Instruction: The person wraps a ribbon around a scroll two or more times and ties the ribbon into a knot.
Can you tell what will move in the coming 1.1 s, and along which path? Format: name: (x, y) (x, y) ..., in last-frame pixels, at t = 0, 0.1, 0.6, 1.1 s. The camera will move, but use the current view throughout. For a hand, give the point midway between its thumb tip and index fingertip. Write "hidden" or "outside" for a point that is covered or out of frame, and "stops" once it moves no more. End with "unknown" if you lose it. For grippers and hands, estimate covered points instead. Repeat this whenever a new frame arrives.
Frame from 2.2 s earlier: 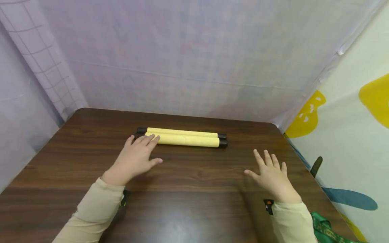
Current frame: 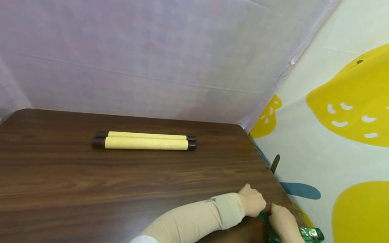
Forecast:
right hand: (269, 214) (268, 212) (269, 202) unknown

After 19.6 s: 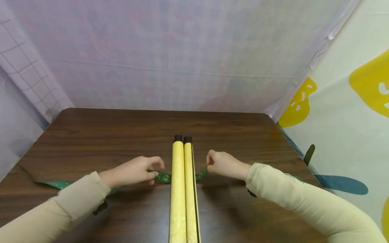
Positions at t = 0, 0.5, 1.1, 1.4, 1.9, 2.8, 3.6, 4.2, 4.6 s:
green patterned ribbon: (167, 178) (173, 189) (182, 194) (176, 199) (178, 189) (178, 188) (185, 176) (186, 176) hidden
left hand: (160, 170) (183, 175) (188, 172) (189, 175) (182, 175) (178, 179) (179, 186) (180, 184) unknown
right hand: (206, 166) (198, 157) (184, 168) (179, 185) (187, 180) (183, 189) (198, 145) (201, 122) unknown

